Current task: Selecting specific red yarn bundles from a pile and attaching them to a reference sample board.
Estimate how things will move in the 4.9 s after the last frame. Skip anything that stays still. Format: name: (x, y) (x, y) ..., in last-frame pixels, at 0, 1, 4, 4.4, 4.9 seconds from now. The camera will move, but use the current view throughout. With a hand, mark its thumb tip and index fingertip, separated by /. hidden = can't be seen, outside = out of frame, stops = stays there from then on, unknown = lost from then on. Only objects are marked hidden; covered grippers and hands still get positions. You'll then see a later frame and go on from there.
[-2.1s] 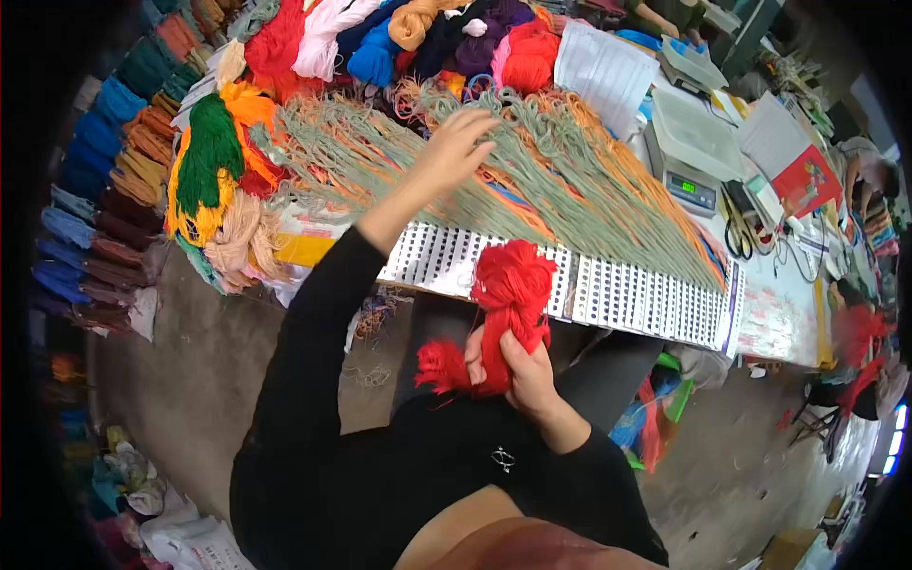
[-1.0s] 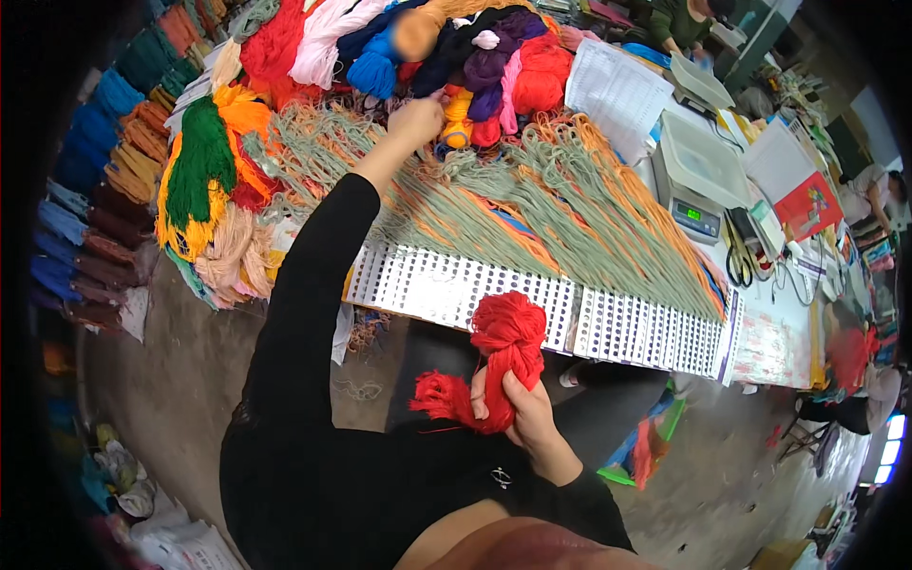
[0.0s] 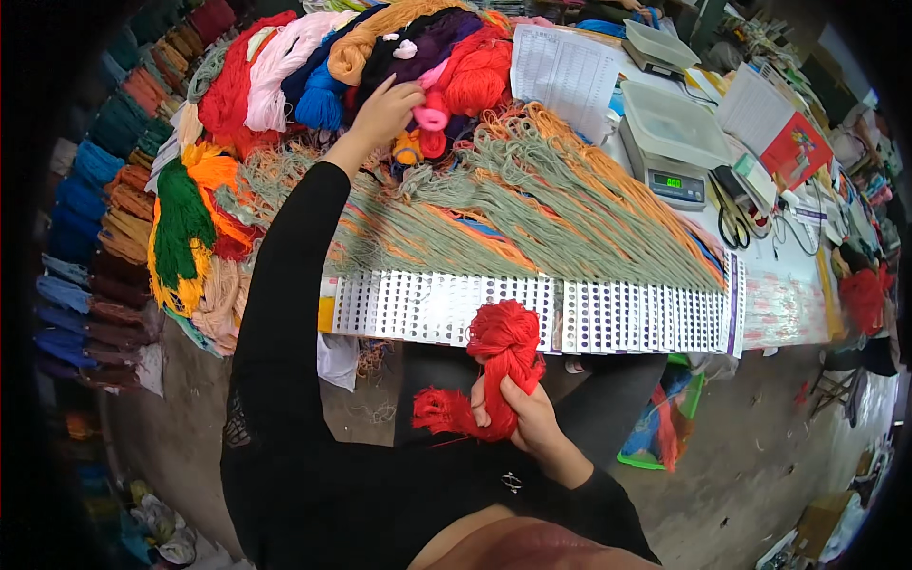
knotted red yarn skein: (499, 363) (495, 374) (547, 360) (531, 368) (541, 382)
bright coral-red yarn skein: (433, 141) (412, 27) (510, 363) (487, 385) (492, 413)
left hand: (412, 108)/(422, 100) (347, 26)/(348, 22) (441, 11)/(447, 17) (455, 361)/(486, 361) (472, 401)/(490, 369)
right hand: (507, 378)/(484, 381) (500, 385)/(476, 383) (512, 381)/(481, 368) (543, 364)/(497, 346) (535, 414)/(515, 385)

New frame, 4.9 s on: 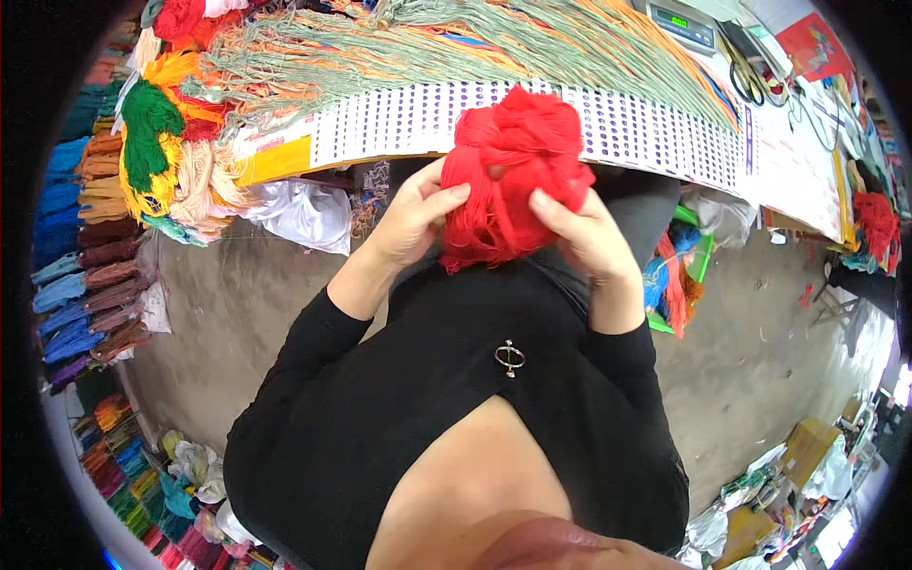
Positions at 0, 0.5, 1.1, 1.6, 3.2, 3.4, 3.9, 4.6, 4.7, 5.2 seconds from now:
knotted red yarn skein: (542, 164) (536, 180) (524, 163) (503, 165) (492, 172) (496, 173) (491, 187) (771, 252) (807, 265) (769, 152)
bright coral-red yarn skein: (484, 192) (477, 176) (483, 216) (475, 219) (474, 219) (481, 207) (478, 209) (743, 261) (779, 270) (771, 163)
left hand: (460, 189)/(482, 162) (443, 163)/(469, 144) (497, 287)/(525, 265) (497, 268)/(518, 251) (466, 189)/(528, 239) (503, 253)/(529, 232) (499, 260)/(527, 244) (569, 298)/(595, 267) (566, 295)/(594, 266) (557, 280)/(577, 262)
right hand: (538, 193)/(512, 168) (563, 162)/(516, 156) (523, 151)/(485, 149) (488, 162)/(466, 160) (535, 151)/(484, 144) (538, 138)/(492, 135) (524, 144)/(478, 147) (863, 224)/(850, 187) (896, 239)/(885, 204) (768, 125)/(757, 128)

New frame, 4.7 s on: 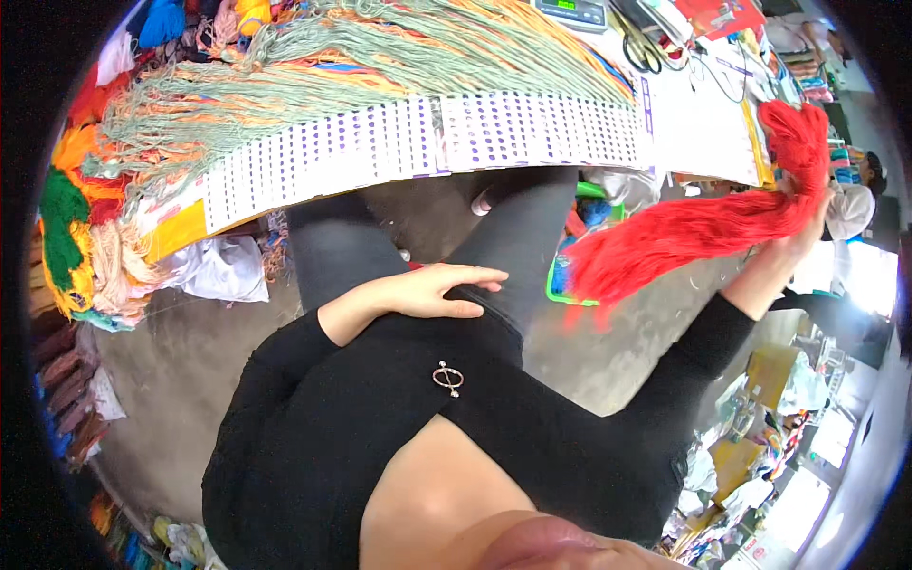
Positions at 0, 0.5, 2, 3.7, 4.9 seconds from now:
knotted red yarn skein: (727, 221) (675, 115) (646, 114) stops
bright coral-red yarn skein: (698, 231) (677, 125) (649, 121) stops
thin red yarn strand bundle: hidden hidden (329, 222) (369, 204) (384, 225)
left hand: (476, 312)/(500, 275) (466, 296)/(483, 273) (302, 198)/(341, 185) (359, 211)/(358, 185) (373, 222)/(379, 190)
right hand: (826, 184)/(809, 152) (669, 92)/(658, 96) (370, 221)/(363, 230) (406, 206)/(396, 215) (404, 213)/(397, 217)

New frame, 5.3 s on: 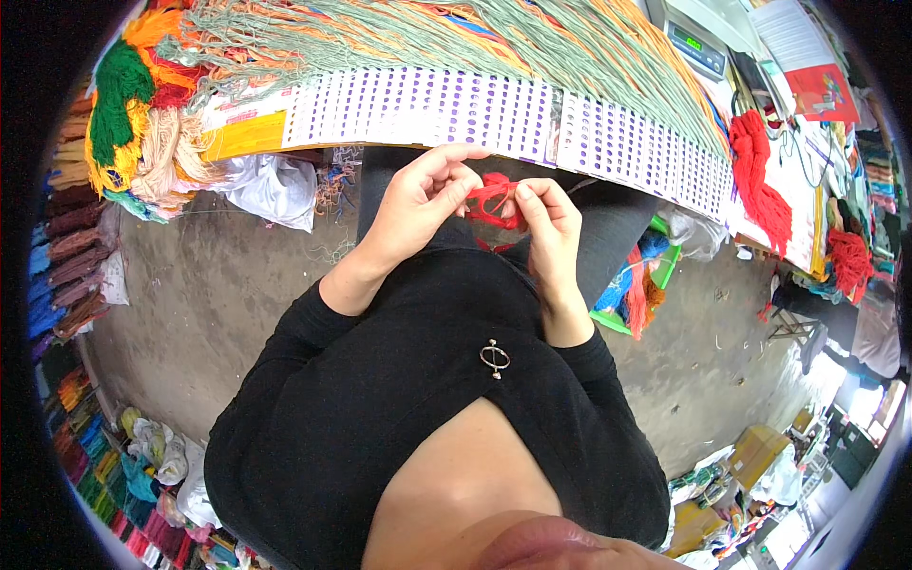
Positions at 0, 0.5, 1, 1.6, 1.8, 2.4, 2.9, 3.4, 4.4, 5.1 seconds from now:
thin red yarn strand bundle: (492, 197) (489, 188) (487, 193) (491, 173) (476, 179) (482, 179) (488, 187) (504, 171) (487, 186) (495, 185)
left hand: (474, 182)/(485, 154) (487, 199)/(497, 162) (472, 181)/(479, 154) (481, 185)/(488, 157) (473, 176)/(480, 149) (470, 179)/(479, 140) (469, 179)/(475, 142) (480, 185)/(486, 149) (484, 191)/(487, 146) (481, 185)/(484, 146)
right hand: (521, 190)/(512, 192) (506, 193)/(501, 190) (508, 190)/(503, 192) (496, 201)/(498, 186) (501, 202)/(501, 186) (502, 191)/(492, 193) (517, 187)/(502, 194) (492, 197)/(481, 191) (500, 200)/(481, 201) (515, 192)/(497, 196)

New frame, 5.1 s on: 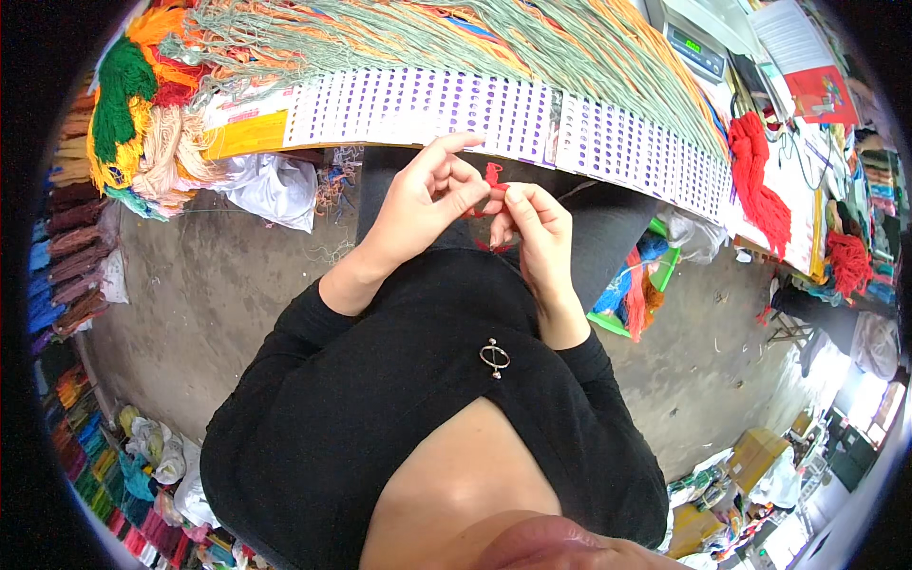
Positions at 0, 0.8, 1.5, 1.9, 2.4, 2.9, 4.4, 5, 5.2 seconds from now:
thin red yarn strand bundle: (493, 185) (484, 178) (488, 179) (493, 186) (392, 181) (410, 194) (215, 103) (201, 124) (225, 102)
left hand: (479, 184)/(483, 146) (476, 186)/(484, 147) (479, 179)/(486, 147) (478, 191)/(493, 163) (258, 140)/(273, 107) (300, 160)/(312, 145) (168, 36)/(184, 28) (158, 51)/(153, 57) (166, 43)/(184, 32)
right hand: (514, 192)/(495, 196) (504, 194)/(498, 194) (515, 190)/(502, 188) (522, 189)/(513, 192) (525, 218)/(517, 231) (502, 191)/(492, 199) (400, 103)/(399, 99) (399, 107)/(399, 105) (393, 104)/(393, 101)

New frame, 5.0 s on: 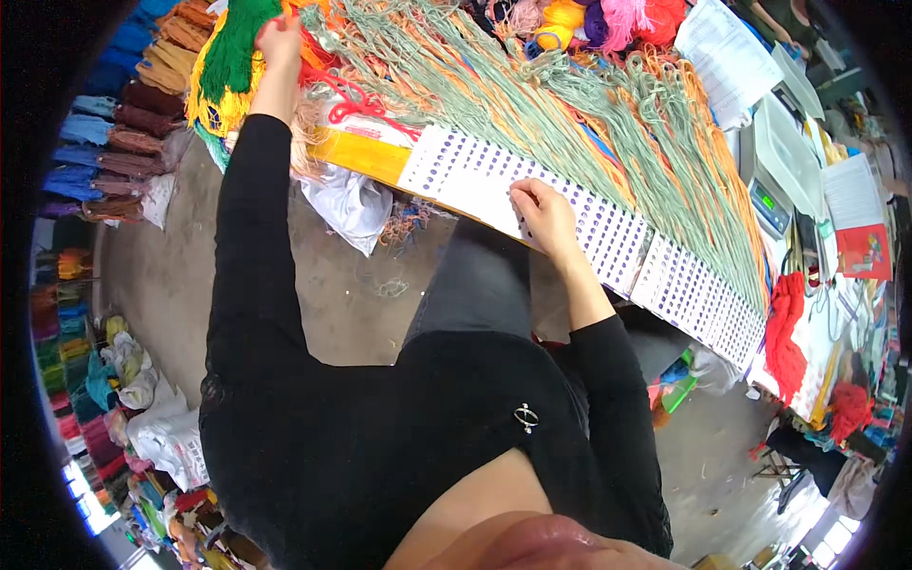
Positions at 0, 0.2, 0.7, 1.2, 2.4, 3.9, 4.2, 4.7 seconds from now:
thin red yarn strand bundle: (352, 103) (392, 102) (390, 94) (405, 114) (526, 127) (492, 129) stops
left hand: (345, 6)/(337, 8) (365, 8)/(383, 9) (350, 44)/(349, 51) (413, 96)/(436, 106) (520, 89)/(564, 106) (498, 78)/(536, 95) stops
right hand: (541, 197)/(540, 194) (538, 192)/(537, 188) (472, 191)/(470, 178) (445, 197)/(439, 165) (543, 129)/(535, 133) (555, 143)/(540, 153) (553, 146)/(539, 156) (547, 148)/(535, 157)

